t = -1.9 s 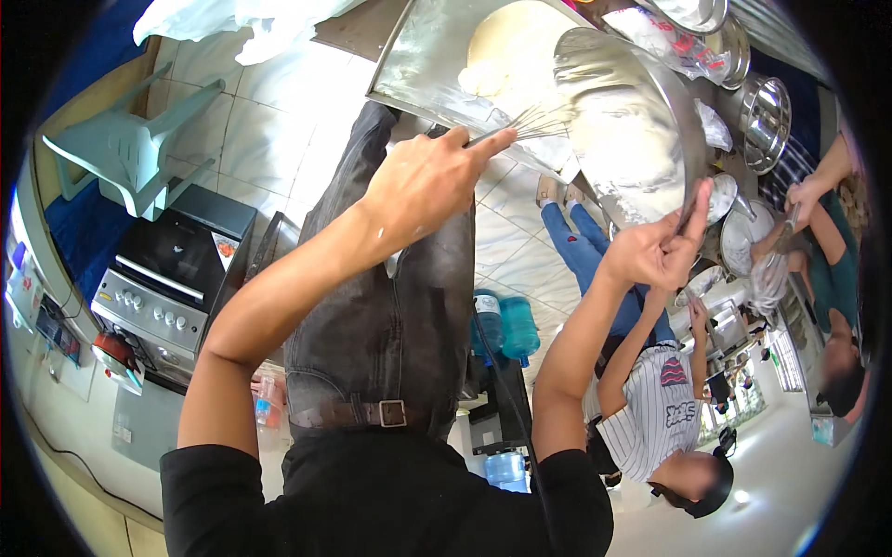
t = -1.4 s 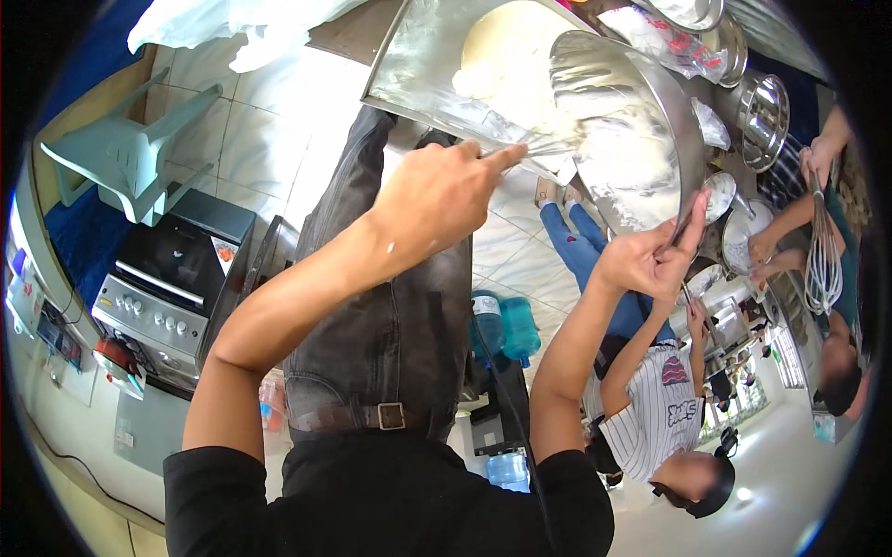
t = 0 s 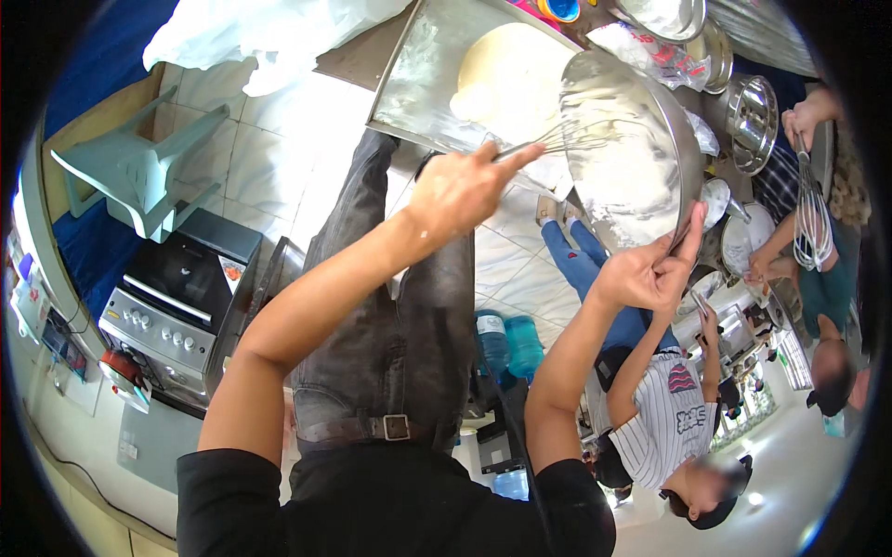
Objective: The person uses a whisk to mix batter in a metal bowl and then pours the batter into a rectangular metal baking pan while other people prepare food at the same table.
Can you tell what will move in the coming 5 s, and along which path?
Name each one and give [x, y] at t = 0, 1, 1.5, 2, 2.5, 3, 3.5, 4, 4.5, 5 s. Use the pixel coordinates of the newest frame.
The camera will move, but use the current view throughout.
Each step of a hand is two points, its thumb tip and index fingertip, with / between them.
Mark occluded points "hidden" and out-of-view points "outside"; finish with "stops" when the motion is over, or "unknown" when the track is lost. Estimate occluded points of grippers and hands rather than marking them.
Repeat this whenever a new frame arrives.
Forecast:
metal mixing bowl with batter: [630, 150] [641, 171] [610, 222] [557, 238] [558, 259] [565, 228] [573, 214] [587, 207] [605, 257] [611, 278]
small wire whisk: [551, 141] [429, 123] [417, 114] [388, 88] [406, 94] [400, 90] [390, 90] [447, 106] [383, 94] [405, 96]
left hand: [500, 181]/[538, 146] [394, 172]/[407, 137] [385, 152]/[384, 121] [376, 122]/[371, 105] [377, 143]/[372, 107] [364, 136]/[354, 99] [374, 130]/[356, 91] [497, 135]/[499, 111] [350, 165]/[342, 135] [363, 132]/[336, 97]
right hand: [676, 229]/[653, 259] [666, 226]/[658, 224] [626, 279]/[627, 288] [561, 300]/[562, 306] [554, 310]/[557, 318] [567, 283]/[568, 296] [581, 274]/[583, 282] [617, 262]/[613, 272] [630, 299]/[622, 319] [634, 318]/[624, 337]

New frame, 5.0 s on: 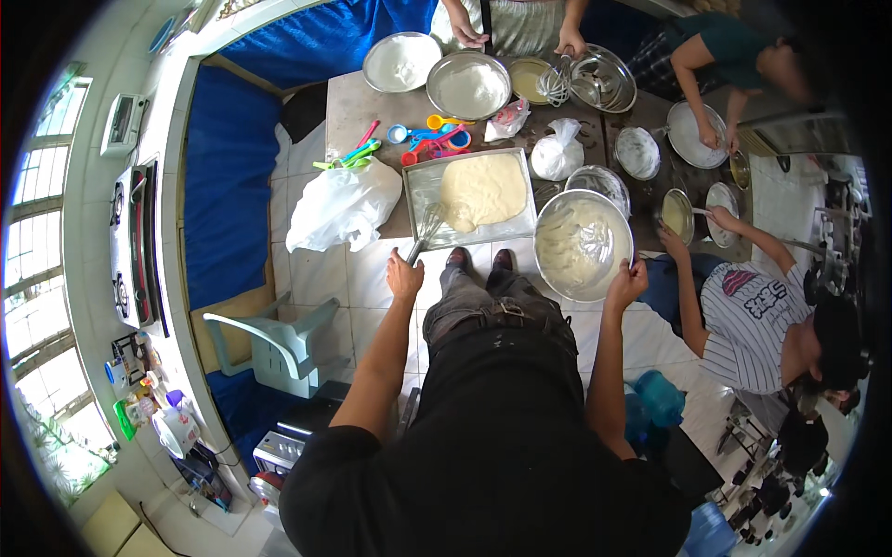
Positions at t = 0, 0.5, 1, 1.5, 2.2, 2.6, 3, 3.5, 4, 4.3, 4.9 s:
metal mixing bowl with batter: [583, 245] [572, 242] [575, 234] [567, 234] [537, 214] [502, 200] [494, 198] [498, 187] [498, 173] [500, 171] [505, 207]
small wire whisk: [424, 234] [434, 236] [436, 231] [419, 242] [420, 209] [417, 180] [412, 186] [426, 193] [486, 160] [470, 183] [475, 222]
left hand: [414, 262]/[392, 250] [444, 260]/[422, 254] [440, 259]/[429, 261] [423, 268]/[416, 276] [431, 236]/[424, 240] [414, 204]/[416, 216] [411, 209]/[406, 223] [416, 219]/[412, 208] [466, 188]/[474, 164] [453, 200]/[461, 184] [451, 239]/[459, 225]
right hand: [624, 256]/[628, 272] [615, 250]/[620, 267] [617, 246]/[622, 259] [609, 241]/[616, 255] [587, 219]/[589, 201] [547, 189]/[544, 175] [539, 187]/[537, 161] [539, 188]/[537, 152] [538, 173]/[535, 143] [548, 169]/[542, 140] [548, 224]/[559, 199]

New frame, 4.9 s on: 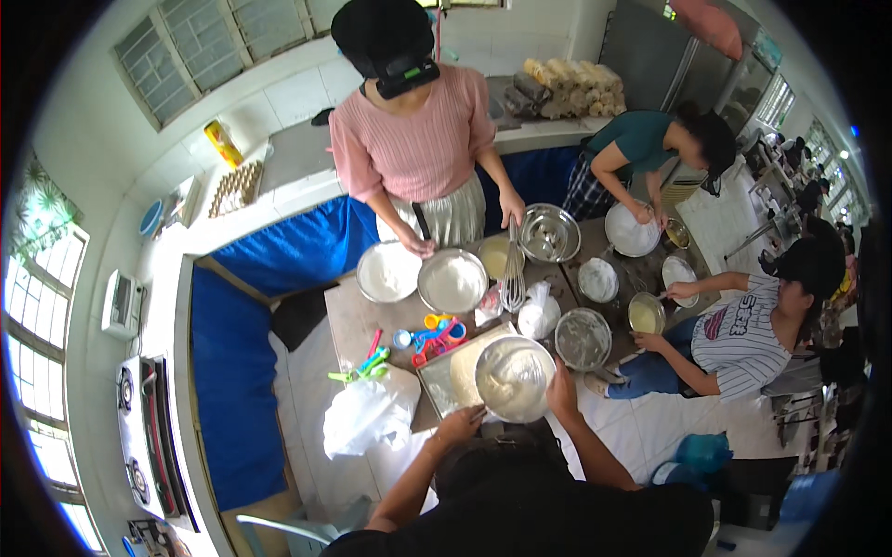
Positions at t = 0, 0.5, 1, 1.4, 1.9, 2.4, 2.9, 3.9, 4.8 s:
metal mixing bowl with batter: [516, 379] [518, 400] [525, 401] [535, 370] [524, 363] [504, 355] [505, 355] [510, 352] [513, 355]
small wire whisk: [496, 398] [495, 415] [499, 410] [506, 380] [504, 373] [486, 361] [487, 368] [450, 392] [438, 411]
left hand: [482, 418]/[483, 406] [482, 428]/[484, 419] [486, 425]/[488, 412] [489, 402]/[493, 384] [489, 392]/[492, 382] [477, 384]/[480, 369] [475, 399]/[478, 379] [451, 424]/[444, 406] [445, 437]/[434, 421]
right hand: [553, 378]/[555, 355] [554, 411]/[565, 390] [550, 417]/[550, 400] [564, 392]/[572, 369] [563, 380]/[566, 346] [550, 366]/[539, 334] [550, 361]/[532, 332] [552, 358]/[532, 329] [557, 361]/[542, 330]

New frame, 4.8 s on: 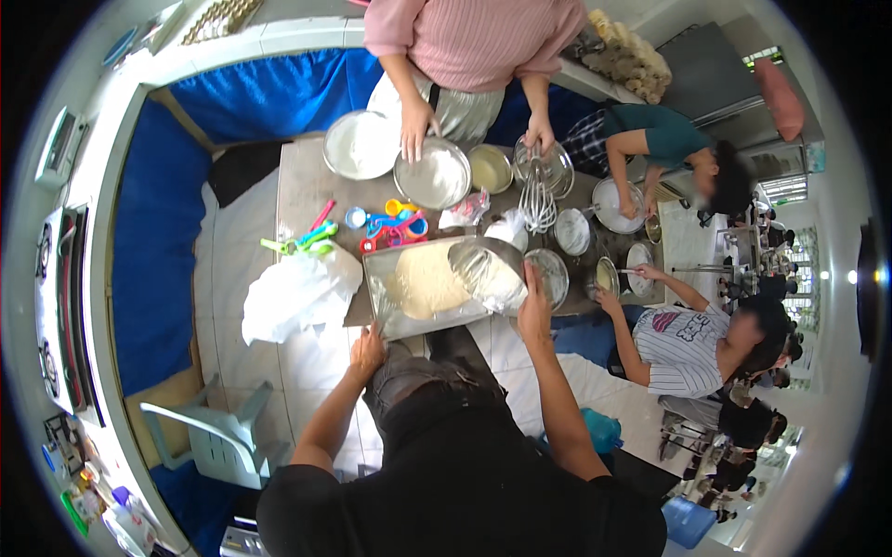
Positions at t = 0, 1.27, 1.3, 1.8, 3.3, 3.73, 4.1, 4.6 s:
metal mixing bowl with batter: [489, 274] [518, 287] [517, 287] [488, 285] [476, 264] [484, 266] [479, 273] [483, 262]
small wire whisk: [382, 306] [388, 314] [388, 313] [465, 280] [426, 291] [467, 265] [459, 296] [454, 282]
left hand: [381, 337]/[374, 316] [381, 339]/[380, 322] [382, 338]/[380, 321] [440, 302]/[444, 287] [411, 312]/[416, 298] [453, 292]/[456, 276] [435, 309]/[438, 298] [427, 306]/[432, 293]
right hand: [530, 298]/[532, 261] [551, 314]/[564, 284] [551, 314]/[565, 283] [525, 305]/[526, 268] [513, 289]/[503, 256] [521, 291]/[524, 257] [518, 294]/[524, 261] [517, 287]/[517, 255]

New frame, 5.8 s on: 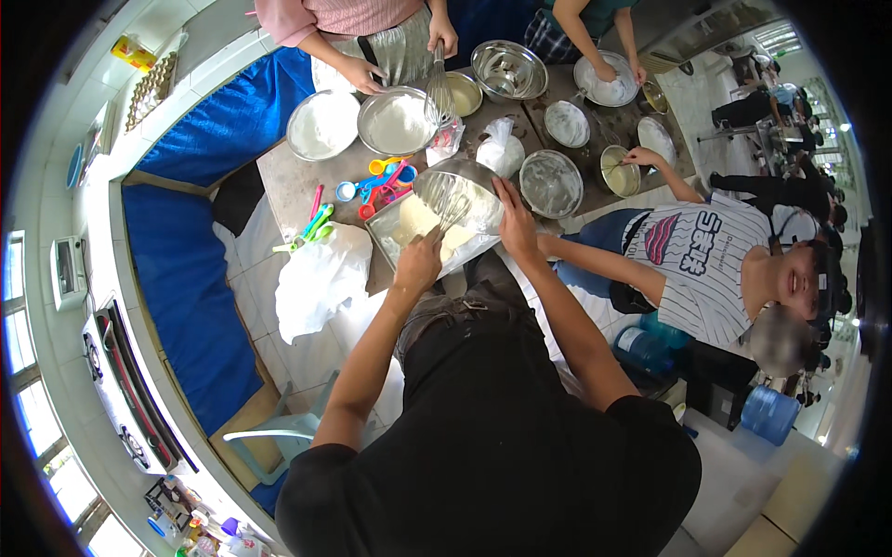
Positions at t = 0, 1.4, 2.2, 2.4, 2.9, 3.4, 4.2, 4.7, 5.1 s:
small wire whisk: [450, 216] [449, 208] [463, 212] [450, 232] [450, 230] [450, 235] [434, 210] [447, 218] [452, 218]
left hand: [439, 244]/[439, 228] [443, 224]/[443, 214] [454, 236]/[454, 219] [438, 249]/[440, 239] [436, 251]/[441, 235] [434, 253]/[438, 239] [428, 242]/[420, 231] [438, 239]/[432, 226] [451, 240]/[447, 218]
right hand: [506, 209]/[496, 176] [515, 203]/[515, 175] [511, 192]/[509, 166] [510, 194]/[506, 170] [504, 195]/[500, 176] [505, 189]/[499, 168] [498, 204]/[498, 188] [475, 204]/[476, 195] [475, 207]/[472, 202]

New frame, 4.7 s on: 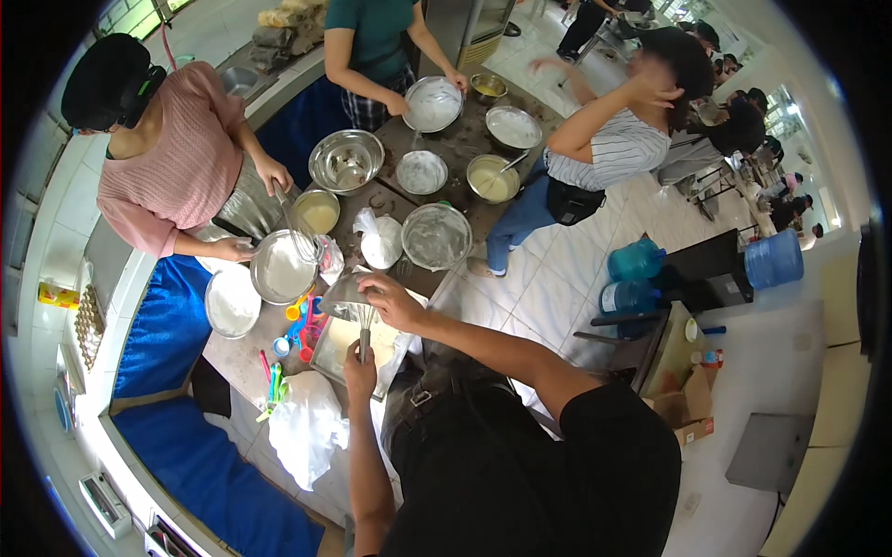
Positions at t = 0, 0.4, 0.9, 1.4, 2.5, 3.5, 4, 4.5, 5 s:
metal mixing bowl with batter: [362, 299] [353, 296] [356, 299] [366, 286] [347, 281] [327, 303] [329, 307] [328, 311] [322, 307]
small wire whisk: [365, 326] [364, 327] [372, 337] [368, 326] [358, 310] [353, 314] [347, 312] [339, 314] [345, 309]
left hand: [367, 347]/[358, 339] [374, 346]/[360, 330] [385, 355]/[366, 342] [376, 340]/[361, 331] [379, 351]/[367, 341] [374, 343]/[355, 320] [373, 340]/[354, 319] [370, 327]/[348, 321] [369, 339]/[352, 322]
right hand: [371, 307]/[366, 301] [373, 309]/[368, 308] [375, 315]/[370, 314] [374, 309]/[371, 306] [371, 267]/[346, 257] [344, 270]/[347, 276] [335, 272]/[318, 280] [339, 273]/[327, 282] [346, 286]/[342, 293]

